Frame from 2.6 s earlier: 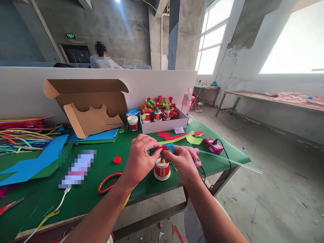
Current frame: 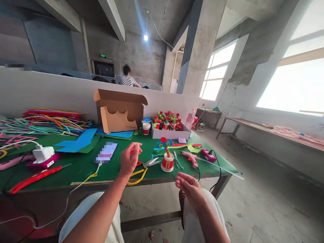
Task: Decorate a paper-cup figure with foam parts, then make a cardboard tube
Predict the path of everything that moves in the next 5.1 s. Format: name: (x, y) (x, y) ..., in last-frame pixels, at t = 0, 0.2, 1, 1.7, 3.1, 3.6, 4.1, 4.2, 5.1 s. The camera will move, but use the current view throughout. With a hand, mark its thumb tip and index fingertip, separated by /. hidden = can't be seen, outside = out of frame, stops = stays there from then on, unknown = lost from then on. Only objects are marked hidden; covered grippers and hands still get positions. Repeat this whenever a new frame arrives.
red and white paper-cup figure with blue foam head: (167, 159) (167, 159) (167, 160) (168, 161) hidden (142, 136) stops
left hand: (139, 145)/(142, 148) (142, 149)/(144, 152) (150, 155)/(152, 158) (166, 165)/(165, 151) unknown
right hand: (180, 178)/(178, 174) (171, 186)/(172, 189) (164, 149)/(165, 151) (170, 153)/(168, 152) (162, 154)/(161, 158) (160, 158)/(157, 162) (160, 162)/(158, 167) (160, 163)/(158, 168) (159, 165)/(156, 169)

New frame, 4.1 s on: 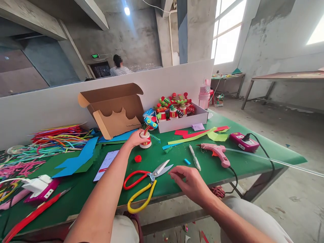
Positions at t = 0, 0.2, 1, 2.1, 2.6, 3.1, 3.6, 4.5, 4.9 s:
left hand: (149, 141)/(146, 134) (150, 141)/(146, 135) (149, 141)/(145, 134) (147, 138)/(145, 134) (146, 140)/(143, 135) (144, 138)/(139, 137) (146, 130)/(143, 132) (145, 132)/(144, 134) (143, 133)/(141, 136)
right hand: (171, 173)/(168, 179) (171, 173)/(169, 181) (170, 176)/(168, 182) (171, 179)/(169, 186) stops

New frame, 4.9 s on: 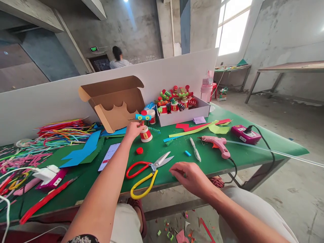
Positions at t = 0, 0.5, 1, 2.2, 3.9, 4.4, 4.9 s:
left hand: (144, 126)/(142, 129) (144, 127)/(141, 130) (123, 140)/(126, 148) (131, 156)/(133, 160) unknown
right hand: (173, 171)/(170, 176) (173, 170)/(171, 176) (176, 158)/(176, 163) (180, 153)/(183, 159) (170, 160)/(168, 172) (172, 159)/(169, 170) (174, 151)/(175, 160)

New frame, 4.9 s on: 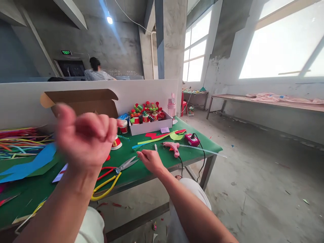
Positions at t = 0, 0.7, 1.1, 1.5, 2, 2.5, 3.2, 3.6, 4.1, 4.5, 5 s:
green pipe-cleaner coil: (137, 149) (137, 149) (137, 149) (137, 149) (137, 149) (137, 149) hidden hidden hidden (139, 140) (140, 136)
right hand: (137, 152)/(138, 160) (142, 149)/(143, 155) (140, 153)/(142, 159) (136, 157)/(137, 163) (134, 162)/(135, 166) (136, 157)/(134, 161) (156, 163)/(152, 159) (156, 157)/(152, 159) (142, 142)/(140, 144) (141, 143)/(140, 141) (146, 139)/(143, 135)

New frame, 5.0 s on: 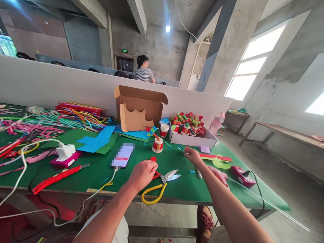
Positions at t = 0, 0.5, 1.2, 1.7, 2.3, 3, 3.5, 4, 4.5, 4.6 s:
red and white paper-cup figure with blue foam head: (157, 142) (157, 142) (157, 142) (157, 142) (157, 142) (164, 141) (191, 178) (190, 175) (195, 175) (195, 175)
green pipe-cleaner coil: (181, 150) (180, 152) (158, 158) hidden hidden hidden (141, 159) stops
left hand: (154, 166)/(155, 173) (154, 167)/(155, 174) (160, 160)/(160, 152) (146, 146)/(147, 146) (147, 152)/(147, 155) (146, 150)/(148, 154) (186, 155)/(183, 151) (196, 165)/(198, 152) stops
right hand: (185, 154)/(182, 149) (181, 151)/(182, 151) (162, 158)/(161, 156) (158, 141)/(160, 139) (163, 145)/(165, 141) (163, 144)/(166, 138) (189, 183)/(191, 176) (183, 180)/(186, 172) (199, 164)/(195, 153) (197, 163)/(194, 155)

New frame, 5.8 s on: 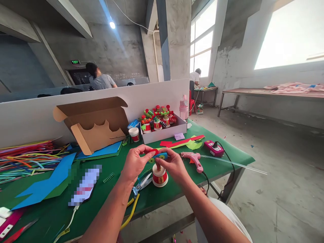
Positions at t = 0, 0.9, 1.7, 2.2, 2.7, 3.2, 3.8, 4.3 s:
right hand: (155, 159)/(157, 154) (165, 150)/(166, 151) (161, 153)/(155, 155) (161, 152)/(155, 159) (160, 153)/(155, 155) (161, 153)/(155, 159) (161, 153)/(156, 157) (162, 152)/(155, 155)

